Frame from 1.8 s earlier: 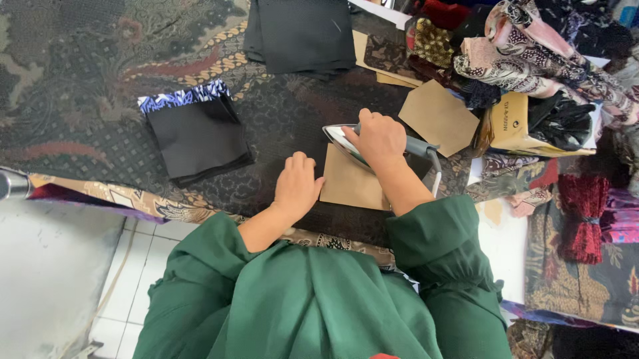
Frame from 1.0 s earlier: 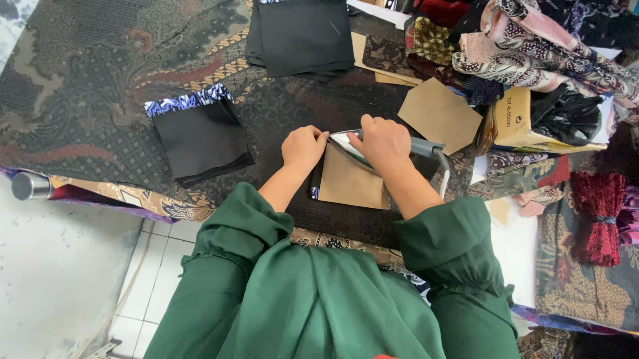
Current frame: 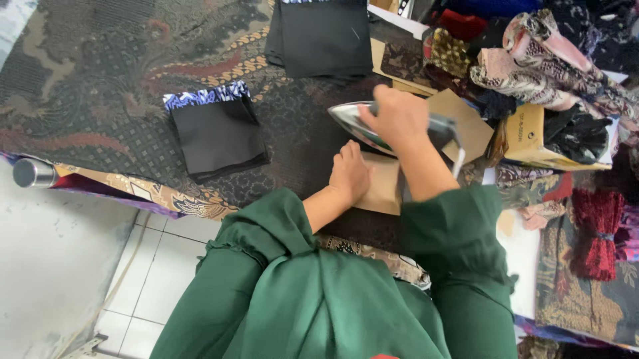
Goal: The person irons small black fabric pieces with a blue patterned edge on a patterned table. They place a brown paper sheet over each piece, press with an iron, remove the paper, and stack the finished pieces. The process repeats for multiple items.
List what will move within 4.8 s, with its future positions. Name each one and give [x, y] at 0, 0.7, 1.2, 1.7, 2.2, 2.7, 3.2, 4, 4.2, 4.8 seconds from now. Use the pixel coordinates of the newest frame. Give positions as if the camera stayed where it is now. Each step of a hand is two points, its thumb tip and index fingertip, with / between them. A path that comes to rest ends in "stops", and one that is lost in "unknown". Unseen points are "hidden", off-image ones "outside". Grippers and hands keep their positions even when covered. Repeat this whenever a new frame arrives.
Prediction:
grey clothes iron: [391, 127] [372, 125] [383, 130] [383, 130] [383, 130] [383, 130] [344, 138] [357, 143] stops
black fabric piece with blue patterned edge: [330, 175] [335, 161] [367, 176] [368, 179] [365, 180] [360, 183] [337, 188] [362, 193] hidden hidden
left hand: [373, 168]/[354, 145] [336, 191]/[330, 175] [335, 198]/[332, 187] [334, 214]/[337, 193] [344, 225]/[390, 197] [344, 231]/[383, 211] [348, 220]/[381, 206] [369, 222]/[392, 206] [367, 232]/[384, 219] [330, 215]/[335, 199]
right hand: [360, 108]/[382, 106] [357, 152]/[370, 119] [394, 223]/[402, 203] [394, 227]/[397, 207] [384, 242]/[386, 221] [362, 151]/[378, 122] [321, 157]/[335, 141] [344, 168]/[350, 155] stops

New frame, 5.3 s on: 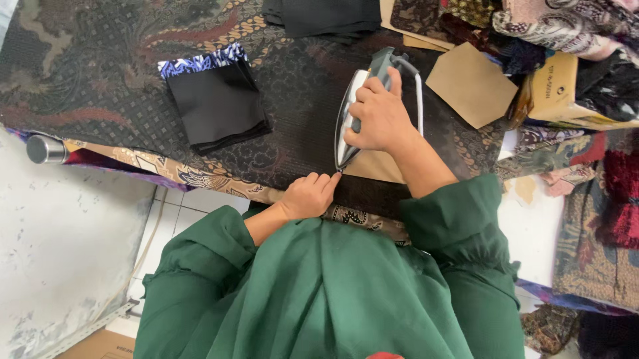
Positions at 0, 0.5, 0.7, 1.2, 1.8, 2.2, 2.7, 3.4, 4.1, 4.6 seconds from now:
grey clothes iron: [365, 110] [474, 135] [567, 178] [591, 206] stops
square brown paper sheet: [376, 164] [376, 164] [376, 164] [376, 164] [376, 164] [376, 164] [376, 164] [376, 164] [376, 164] [381, 181]
hexagonal brown paper sheet: [471, 85] [471, 85] [471, 85] [471, 85] [383, 102] [362, 104] [355, 122] [397, 182] [502, 95] [502, 95]
left hand: [330, 190]/[340, 172] [332, 194]/[339, 177] [330, 197]/[338, 181] [327, 193]/[341, 176] [329, 200]/[340, 184] [328, 200]/[335, 186] [328, 195]/[336, 181] [327, 195]/[336, 183] [345, 139]/[349, 110] [354, 144]/[356, 117]
right hand: [350, 131]/[360, 117] [528, 119]/[511, 125] outside/[633, 191] [500, 134]/[537, 119] [380, 125]/[365, 104] [366, 129]/[348, 111] [354, 146]/[339, 127] [390, 204]/[383, 179] [374, 173]/[382, 134] [371, 218]/[369, 202]

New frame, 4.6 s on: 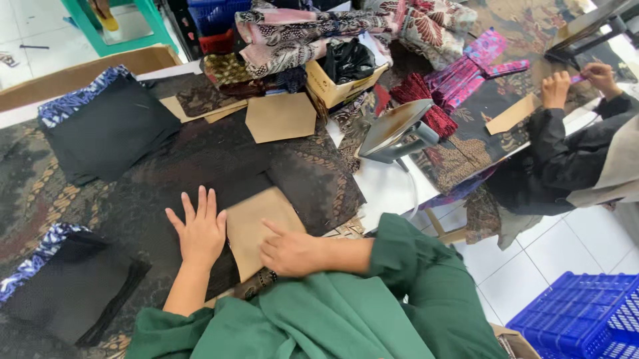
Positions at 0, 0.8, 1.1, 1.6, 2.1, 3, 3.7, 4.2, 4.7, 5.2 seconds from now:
square brown paper sheet: [263, 227] [278, 116] stops
black fabric piece with blue patterned edge: [250, 191] [250, 191] [252, 193] [245, 193] [110, 245] [36, 280] [31, 260] stops
black fabric piece with blue patterned edge: [108, 122] [108, 122] [108, 122] [108, 122] [108, 122] [108, 122] [108, 122] [108, 122] [84, 92] [101, 89]
left hand: [224, 213]/[211, 191] [219, 256]/[216, 242] [223, 251]/[219, 237] [202, 254]/[200, 244] outside outside outside outside [139, 98]/[133, 100] [116, 82]/[112, 88]
right hand: [274, 263]/[264, 251] [288, 179]/[284, 177] [291, 216]/[282, 209] [276, 211]/[269, 207] [75, 211]/[61, 210] [18, 268]/outside [34, 245]/outside [125, 238]/[94, 200] [293, 190]/[295, 165] [293, 190]/[296, 163]

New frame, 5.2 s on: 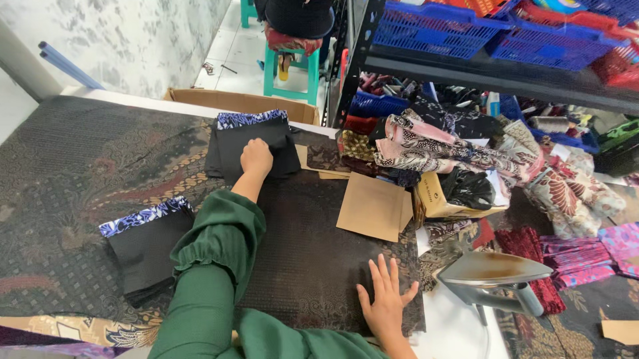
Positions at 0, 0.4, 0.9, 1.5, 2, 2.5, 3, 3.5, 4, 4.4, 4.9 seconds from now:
grey clothes iron: [493, 278] [493, 278] [493, 278] [414, 261] [364, 289] [456, 268] [484, 289] stops
square brown paper sheet: [371, 206] [371, 206] [371, 206] [371, 206] [371, 206] [371, 206] [371, 206] [371, 206] [379, 213] [367, 197] [310, 258]
black fabric piece with blue patterned edge: [256, 143] [263, 151] [302, 238] [296, 253] [296, 253] [296, 253] [297, 256] [314, 214] [310, 248] [310, 256] [307, 256]
left hand: [268, 142]/[262, 145] [282, 129]/[273, 137] [314, 277]/[315, 256] [309, 305]/[309, 270] [303, 301]/[302, 267] [304, 294]/[301, 263] [295, 222]/[297, 208] [303, 190]/[298, 186] [303, 301]/[307, 272] [300, 307]/[303, 282] [267, 288]/[275, 266]
right hand: [360, 287]/[373, 263] [363, 287]/[376, 265] [434, 307]/[488, 322] [412, 259]/[429, 255] [338, 270]/[359, 266] [475, 258]/[481, 262] [529, 319]/[539, 310] [402, 279]/[422, 268] [378, 245]/[371, 221] [376, 240]/[370, 223] [306, 299]/[308, 274]

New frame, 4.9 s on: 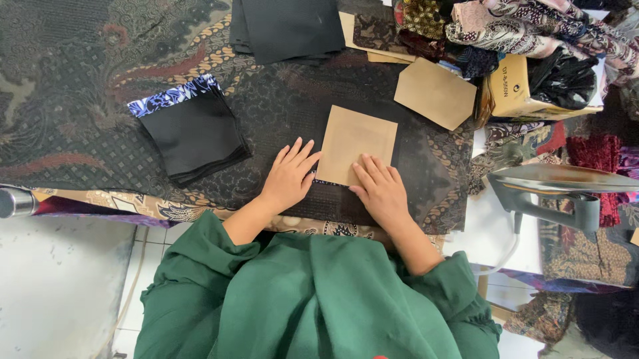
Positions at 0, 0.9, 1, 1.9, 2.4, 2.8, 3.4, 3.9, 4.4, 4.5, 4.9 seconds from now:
left hand: [311, 175]/[320, 153] [317, 183]/[325, 166] [318, 182]/[324, 165] [341, 177]/[340, 156] [352, 182]/[371, 147] [353, 182]/[370, 147] [344, 180]/[363, 142] [344, 175]/[361, 137] [344, 172]/[363, 135] stops
right hand: [353, 188]/[357, 163] [428, 126]/[437, 96] [424, 127]/[434, 94] [378, 189]/[375, 177] [377, 188]/[380, 170] [373, 188]/[378, 162] [386, 198]/[399, 176] [409, 207]/[420, 188] [415, 208]/[428, 189] stops

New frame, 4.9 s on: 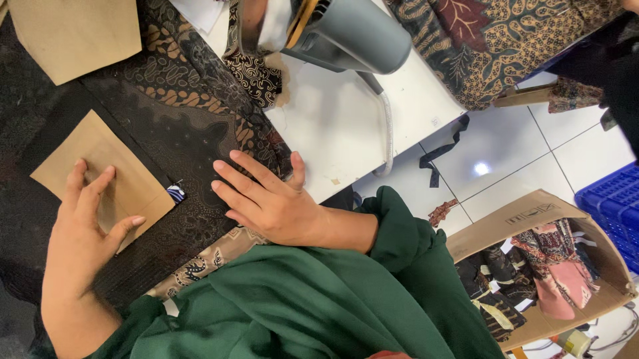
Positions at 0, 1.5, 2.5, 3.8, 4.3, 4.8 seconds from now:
grey clothes iron: [329, 35] [329, 35] [329, 35] [329, 35] [347, 77] [238, 230]
black fabric piece with blue patterned edge: [102, 176] [102, 176] [151, 184] [157, 183] [162, 180] [162, 180]
left hand: [143, 220]/[108, 171] [155, 218]/[118, 172] [184, 223]/[153, 183] [191, 214]/[193, 176] [179, 221]/[194, 177] [181, 221]/[193, 176]
right hand: [228, 210]/[217, 183] [239, 200]/[227, 165] [144, 130]/[126, 115] [234, 236]/[206, 210] [359, 94]/[389, 56] [204, 212]/[211, 189]

